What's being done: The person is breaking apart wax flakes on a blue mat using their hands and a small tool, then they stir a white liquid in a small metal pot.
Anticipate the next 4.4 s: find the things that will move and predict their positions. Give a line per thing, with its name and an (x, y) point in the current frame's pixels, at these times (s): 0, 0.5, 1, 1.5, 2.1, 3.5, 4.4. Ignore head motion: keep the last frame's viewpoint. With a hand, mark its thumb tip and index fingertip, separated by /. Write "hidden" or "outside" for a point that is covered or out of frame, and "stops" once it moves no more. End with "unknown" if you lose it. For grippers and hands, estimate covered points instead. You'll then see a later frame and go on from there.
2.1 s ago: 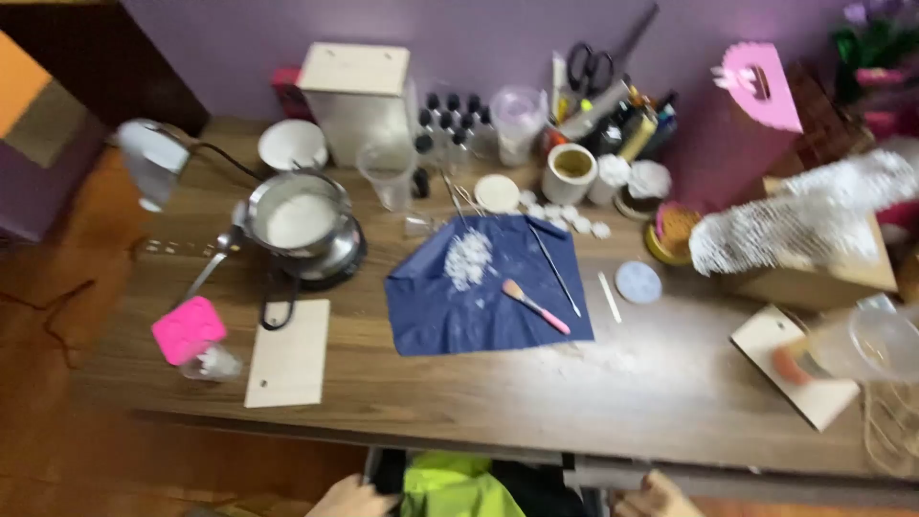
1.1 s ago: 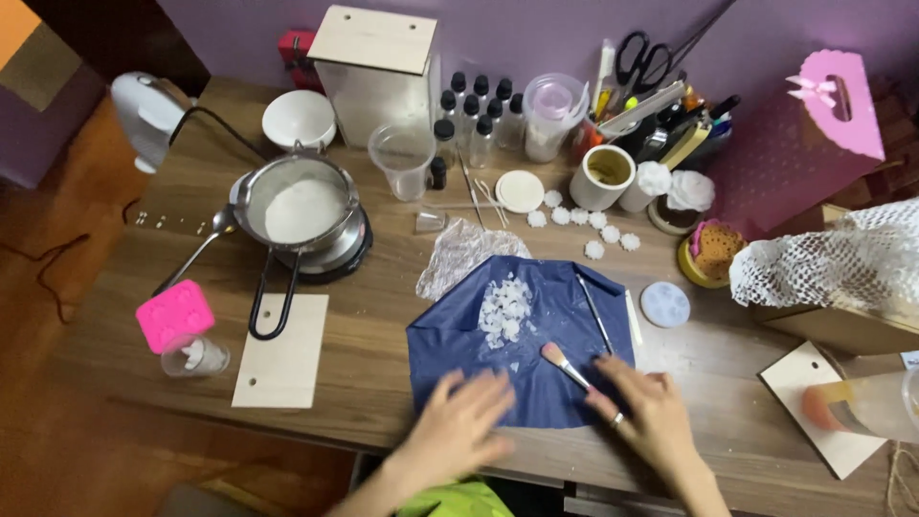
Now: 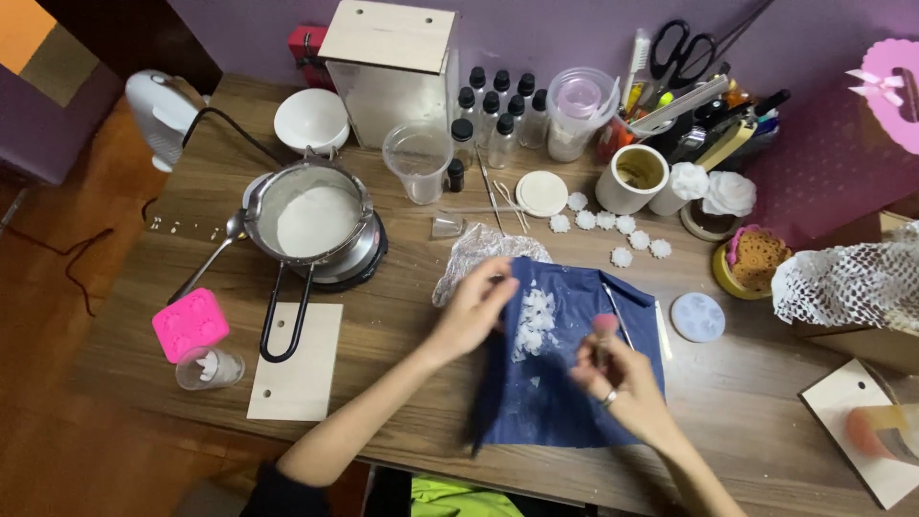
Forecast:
blue mat: (567, 356) (583, 350) (599, 347) (603, 351) (604, 351) (548, 352) (548, 352)
pink makeup brush: (602, 356) (630, 333) (657, 315) (641, 313) (628, 313) outside outside
crinkled silvery sheet: (481, 258) (490, 278) (493, 332) (498, 332) (519, 339) hidden hidden
left hand: (514, 283)/(516, 260) (518, 284)/(522, 264) (515, 410)/(523, 358) (534, 381)/(540, 332) (563, 403)/(569, 349) (553, 498)/(560, 460) (568, 500)/(569, 476)
right hand: (574, 373)/(578, 361) (597, 326)/(616, 353) (623, 314)/(637, 347) (611, 318)/(631, 350) (595, 315)/(621, 351) (574, 504)/(569, 479) outside

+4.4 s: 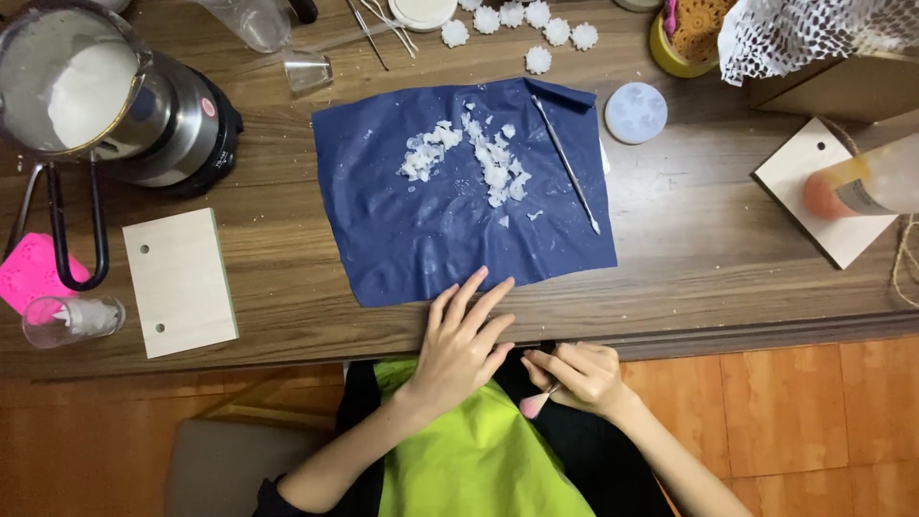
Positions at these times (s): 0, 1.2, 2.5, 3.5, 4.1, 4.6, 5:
pink makeup brush: (554, 389) (552, 406) (557, 368) (561, 328) (578, 212) (234, 465) outside
left hand: (513, 340)/(510, 317) (503, 314)/(503, 323) (457, 370)/(443, 387) (411, 410)/(405, 417) (329, 384)/(299, 399) (497, 110)/(477, 112) (448, 190)/(461, 202)
right hand: (531, 356)/(532, 359) (526, 375)/(530, 366) (472, 374)/(469, 361) (550, 325)/(500, 320) (574, 214)/(591, 206) (284, 449)/(238, 445) outside

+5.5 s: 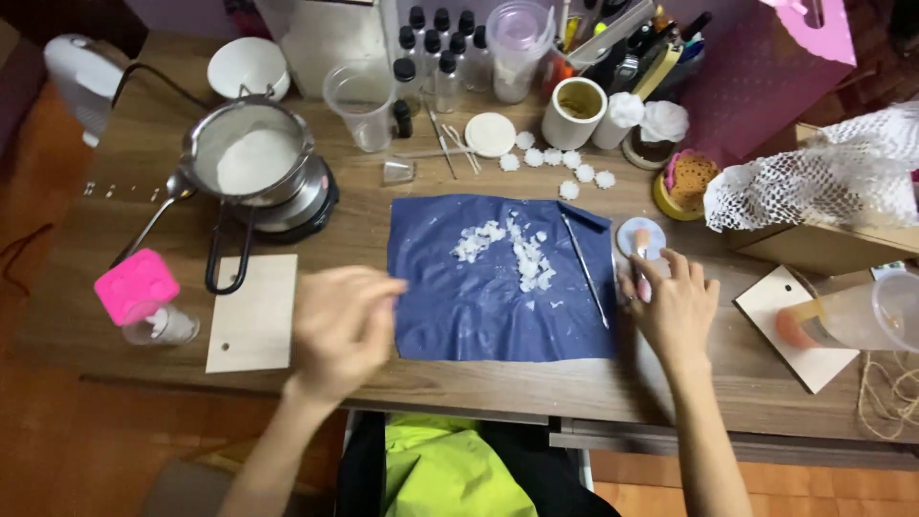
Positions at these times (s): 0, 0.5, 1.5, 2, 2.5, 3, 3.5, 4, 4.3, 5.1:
thin metal carving tool: (584, 270) (577, 253) (591, 248) (528, 301) (568, 279) (526, 284) (520, 272) (510, 279) stops
left hand: (386, 294)/(405, 292) (479, 261)/(473, 235) (475, 250)/(473, 242) (484, 279)/(480, 229) (469, 247)/(467, 246) (472, 260)/(473, 239) (482, 237)/(483, 234) (470, 223)/(479, 242) (470, 223)/(485, 235) (485, 243)/(490, 250)
right hand: (625, 278)/(635, 263) (582, 277)/(596, 277) (594, 263)/(598, 265) (541, 321)/(536, 303) (527, 269)/(536, 266) (514, 285)/(512, 283) (527, 299)/(514, 283) (504, 300)/(498, 275) (511, 298)/(501, 280) (512, 286)/(499, 282)

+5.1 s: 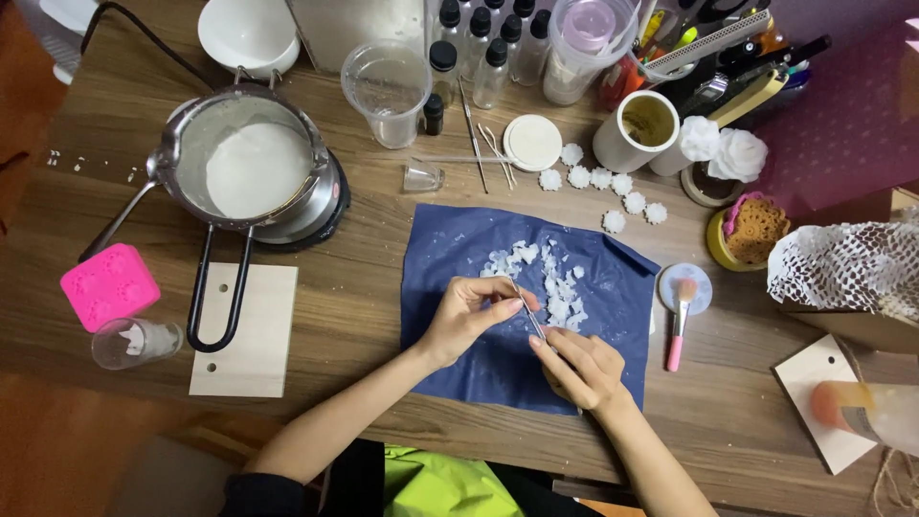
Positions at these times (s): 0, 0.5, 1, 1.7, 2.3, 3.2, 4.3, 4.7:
left hand: (526, 304)/(530, 311) (520, 298)/(525, 304) (518, 303)/(531, 296) (506, 293)/(515, 293) (511, 295)/(523, 293) (504, 296)/(518, 298) (507, 295)/(508, 305) (506, 294)/(506, 310)
right hand: (548, 350)/(533, 343) (538, 344)/(519, 340) (547, 357)/(526, 350) (586, 321)/(521, 338) (541, 345)/(525, 331) (550, 347)/(534, 339) (537, 346)/(523, 334) (533, 347)/(520, 333)

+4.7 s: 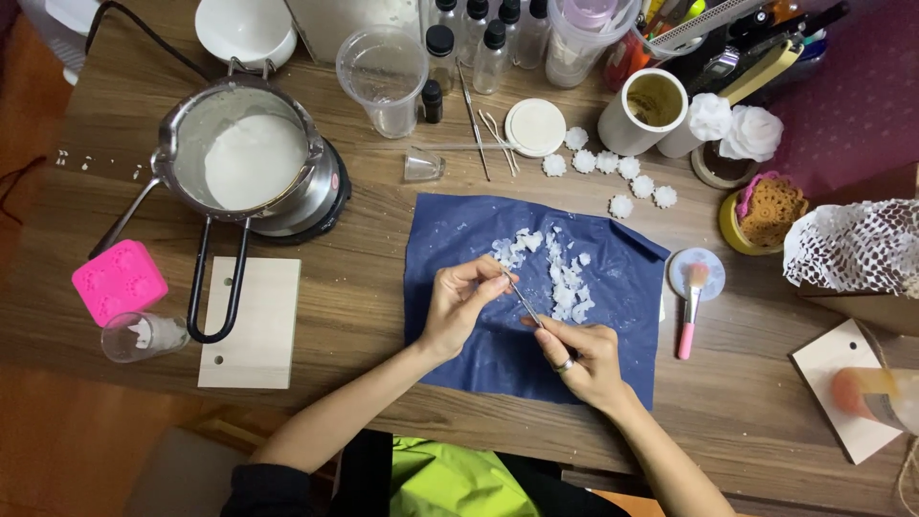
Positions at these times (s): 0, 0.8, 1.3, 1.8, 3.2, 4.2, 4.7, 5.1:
thin metal carving tool: (543, 329) (544, 325) (540, 326) (559, 321) (592, 319) (519, 317) stops
left hand: (509, 279)/(509, 296) (510, 272)/(509, 289) (503, 270)/(497, 292) (519, 275)/(526, 270) (494, 259)/(514, 242) (494, 287)/(519, 248) (497, 292)/(522, 247) (500, 297)/(513, 224)
right hand: (538, 333)/(524, 318) (542, 330)/(527, 319) (539, 332)/(524, 322) (562, 330)/(543, 324) (589, 342)/(581, 306) (536, 361)/(520, 308) (527, 362)/(516, 306) (527, 367)/(516, 310)

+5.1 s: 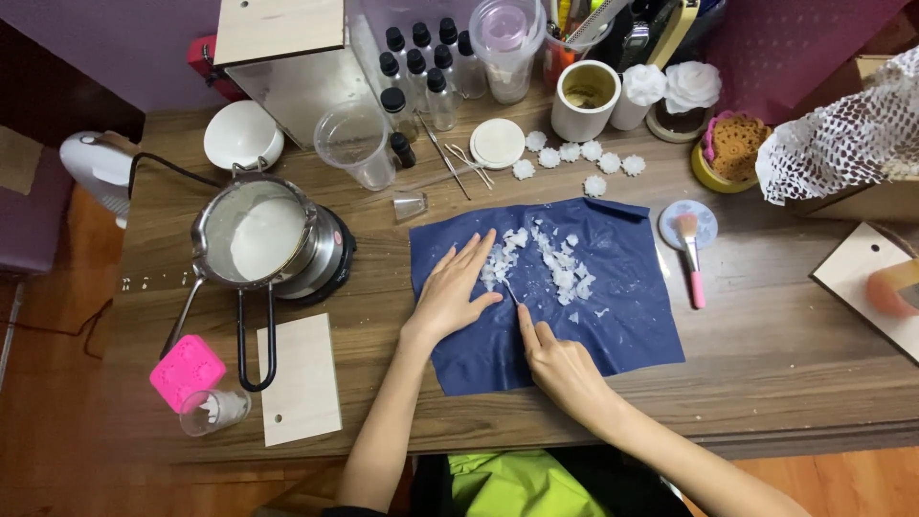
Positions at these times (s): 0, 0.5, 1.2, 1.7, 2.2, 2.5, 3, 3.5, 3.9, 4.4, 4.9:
thin metal carving tool: (523, 313) (520, 304) (513, 287) (528, 278) (585, 287) (572, 316) (515, 321) (509, 303) (511, 295) (528, 310) (537, 312)
left hand: (502, 297)/(493, 230) (501, 299)/(493, 231) (498, 301)/(492, 231) (500, 302)/(492, 231) (488, 283)/(499, 246) (474, 266)/(488, 238) (486, 309)/(492, 265) (485, 307)/(486, 260) (485, 308)/(484, 259) (487, 296)/(490, 257) (499, 305)/(498, 260)
right hand: (549, 356)/(522, 307) (540, 339)/(519, 292) (534, 324)/(512, 277) (541, 312)/(528, 268) (593, 319)/(582, 279) (582, 349)/(567, 310) (532, 347)/(514, 316) (524, 325)/(508, 296) (523, 316)/(510, 286) (543, 341)/(532, 307) (551, 338)/(538, 305)

